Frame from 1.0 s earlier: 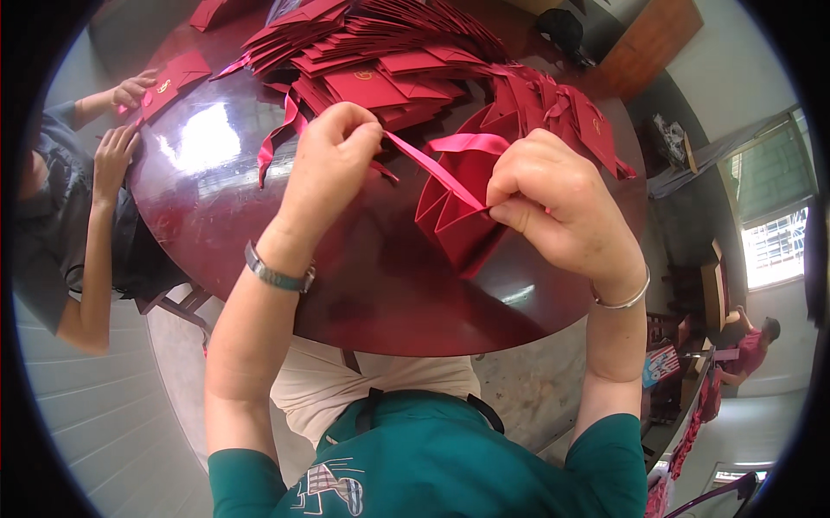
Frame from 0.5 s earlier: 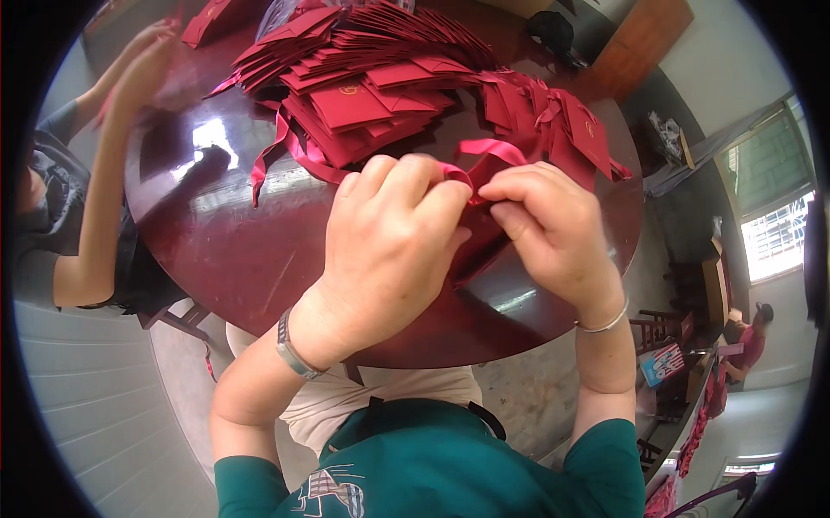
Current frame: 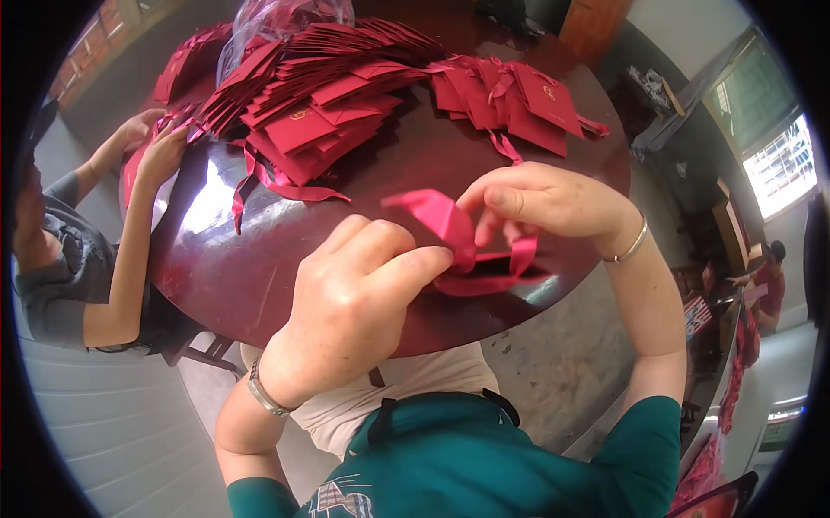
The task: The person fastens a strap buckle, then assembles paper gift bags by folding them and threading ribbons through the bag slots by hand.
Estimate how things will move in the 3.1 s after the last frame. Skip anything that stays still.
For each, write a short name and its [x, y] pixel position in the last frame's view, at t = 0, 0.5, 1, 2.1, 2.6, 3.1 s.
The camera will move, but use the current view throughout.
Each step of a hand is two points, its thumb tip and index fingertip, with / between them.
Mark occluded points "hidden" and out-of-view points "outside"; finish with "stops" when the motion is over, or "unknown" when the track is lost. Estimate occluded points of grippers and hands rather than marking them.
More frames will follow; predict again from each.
red paper gift bag: [486, 275] [492, 278] [488, 274] [478, 273] [446, 279] [435, 285]
pink ribbon handle: [451, 227] [506, 219] [495, 242] [473, 150] [463, 156] [442, 166]
left hand: [402, 276]/[440, 258] [402, 279]/[451, 256] [407, 277]/[456, 248] [467, 236]/[458, 228] [440, 240]/[440, 218] [426, 247]/[427, 225]
right hand: [485, 189]/[471, 213] [514, 178]/[489, 178] [448, 197]/[483, 220] [449, 116]/[456, 133] [457, 112]/[460, 134] [435, 128]/[443, 145]

